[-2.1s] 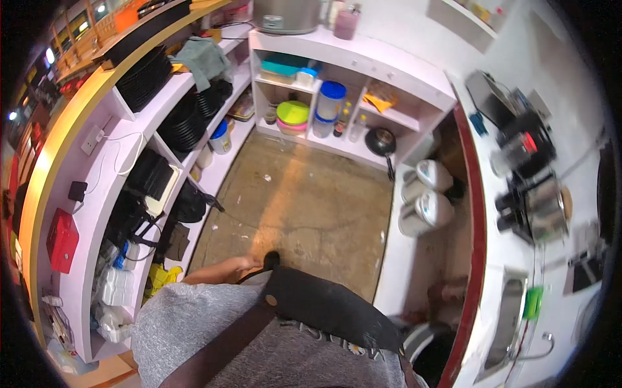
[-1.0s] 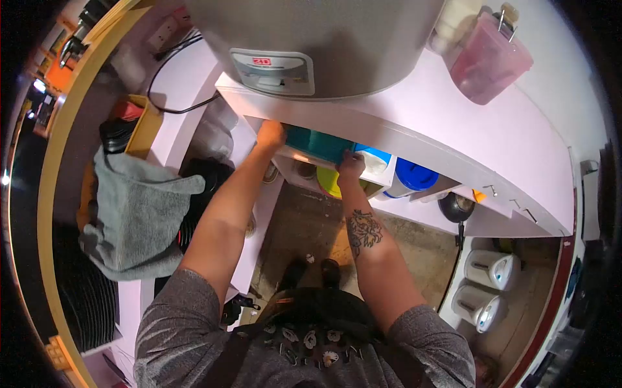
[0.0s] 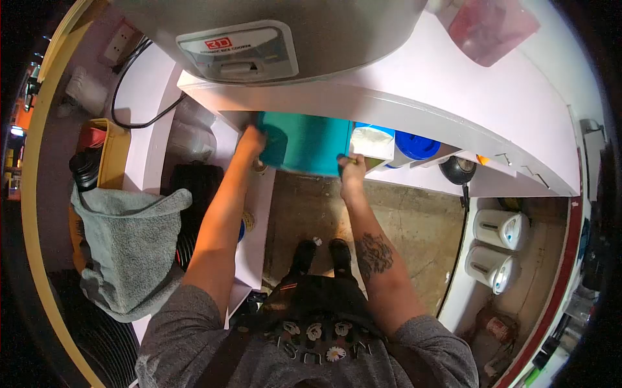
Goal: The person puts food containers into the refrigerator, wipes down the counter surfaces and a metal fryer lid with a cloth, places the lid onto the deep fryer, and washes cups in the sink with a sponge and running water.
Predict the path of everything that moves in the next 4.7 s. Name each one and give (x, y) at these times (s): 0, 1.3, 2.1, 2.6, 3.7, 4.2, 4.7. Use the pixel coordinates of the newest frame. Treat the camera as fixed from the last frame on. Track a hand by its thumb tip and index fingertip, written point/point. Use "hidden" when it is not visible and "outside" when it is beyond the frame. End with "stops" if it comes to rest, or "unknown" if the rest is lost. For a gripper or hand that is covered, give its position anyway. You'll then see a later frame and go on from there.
food container with teal lid: (304, 144) (354, 283) outside outside outside hidden hidden
left hand: (265, 131)/(256, 123) (309, 280)/(317, 263) outside outside outside unknown
right hand: (343, 152)/(349, 148) (375, 323)/(375, 299) outside outside outside outside outside

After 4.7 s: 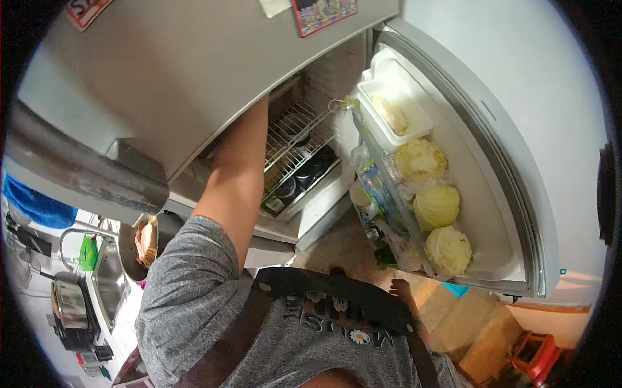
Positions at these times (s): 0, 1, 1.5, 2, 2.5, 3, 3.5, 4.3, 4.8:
steel pot of meat: (149, 242) (149, 242) (149, 242) (149, 242) (155, 242) (153, 248) (179, 263) (298, 206) (288, 171)
refrigerator door: (452, 175) (450, 179) (447, 187) (395, 213) (393, 197) (420, 208) (436, 197) (448, 164) (448, 164)
right hand: (390, 281)/(388, 281) (431, 267)/(437, 261) (411, 284)/(417, 275) (339, 302)/(355, 287) (334, 299)/(354, 282) (362, 301)/(386, 286) (371, 300)/(382, 292) (335, 203)/(316, 198) (300, 155)/(305, 157)

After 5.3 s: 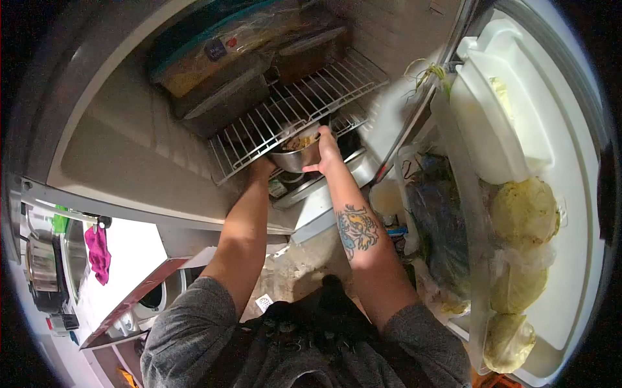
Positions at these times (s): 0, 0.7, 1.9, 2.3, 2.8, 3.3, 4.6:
left hand: (251, 137)/(265, 133) (235, 131)/(244, 123) (235, 132)/(244, 124) (233, 131)/(242, 122) (233, 130)/(242, 121) (237, 136)/(247, 128) (268, 321)/(272, 305)
right hand: (319, 127)/(318, 135) (318, 134)/(316, 136) (323, 140)/(326, 126) (325, 140)/(329, 127) (321, 146)/(314, 144) (306, 129)/(298, 133) (350, 289)/(348, 294)

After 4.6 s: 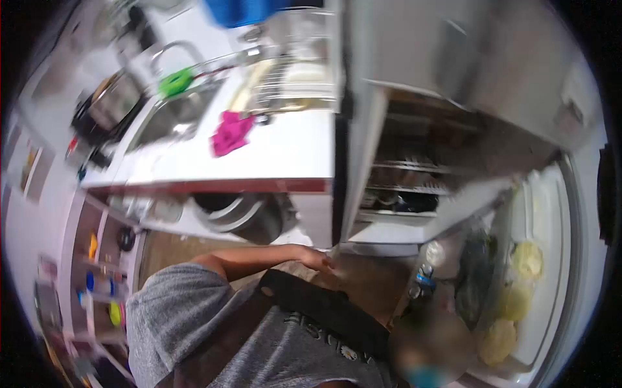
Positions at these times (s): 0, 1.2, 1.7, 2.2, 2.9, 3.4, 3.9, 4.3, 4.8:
refrigerator door: (510, 276) (482, 203) (408, 200) (390, 215) hidden hidden hidden hidden hidden
dark teal cloth: hidden (82, 174) (82, 174) (82, 174) (82, 174) (82, 174) (79, 173) (68, 201) (66, 234)
left hand: (331, 273)/(334, 267) (225, 340)/(225, 337) (232, 361)/(232, 359) (189, 331)/(191, 329) (148, 309)/(152, 310) (124, 303)/(128, 305) (86, 276)/(89, 279) (58, 243)/(60, 242) (54, 240)/(54, 237)
right hand: (378, 298)/(375, 300) (381, 274)/(379, 268) (360, 244)/(366, 228) (283, 269)/(282, 268) (182, 121)/(189, 112) (71, 196)/(75, 196) (72, 173)/(74, 170) (59, 189)/(59, 185) (60, 239)/(59, 234)

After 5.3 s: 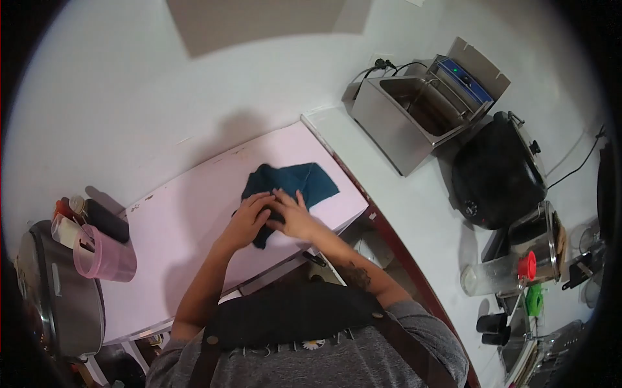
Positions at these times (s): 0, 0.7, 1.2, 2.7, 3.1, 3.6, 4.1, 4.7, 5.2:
dark teal cloth: (284, 194) (313, 183) stops
black power plug with thick cord: (379, 64) (379, 64) (380, 64) (395, 70) (394, 63) (399, 67) (393, 62) (386, 68) hidden
left hand: (264, 218)/(267, 205) (367, 69)/(363, 69) (370, 73)/(367, 71) (376, 65)/(374, 64) (378, 59)/(377, 59) (388, 60)/(388, 60) (386, 59)/(385, 56) (376, 61)/(374, 60) (389, 67)/(389, 64)
right hand: (273, 222)/(273, 197) (371, 262)/(367, 251) (371, 257)/(369, 248) (377, 247)/(374, 241) (378, 247)/(376, 241) (380, 249)/(378, 241) (387, 251)/(385, 244) stops

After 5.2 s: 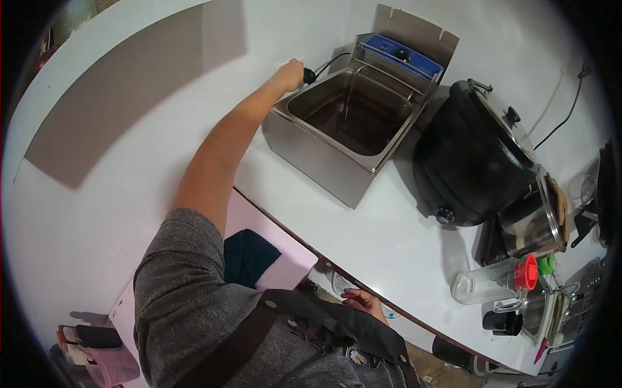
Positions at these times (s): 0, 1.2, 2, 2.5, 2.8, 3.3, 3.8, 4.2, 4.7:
dark teal cloth: (249, 256) (249, 256) (249, 256) (225, 281) (234, 309) (186, 329) (161, 335) (151, 358) (153, 382)
pink utensil holder cup: (113, 365) (113, 365) (113, 365) (113, 365) (113, 365) (113, 365) (113, 365) (109, 376) outside
left hand: (299, 76)/(298, 73) (292, 75)/(291, 74) (289, 111)/(288, 106) (212, 264)/(206, 255) (219, 295)/(224, 286) (147, 331)/(157, 334) (114, 380)/(102, 386) outside unknown
right hand: (349, 301)/(346, 292) (353, 304)/(350, 295) (356, 311)/(352, 303) (312, 309)/(305, 298) (252, 285)/(243, 265) (202, 303)/(190, 290) (171, 354)/(152, 343) (161, 378)/(140, 364) outside

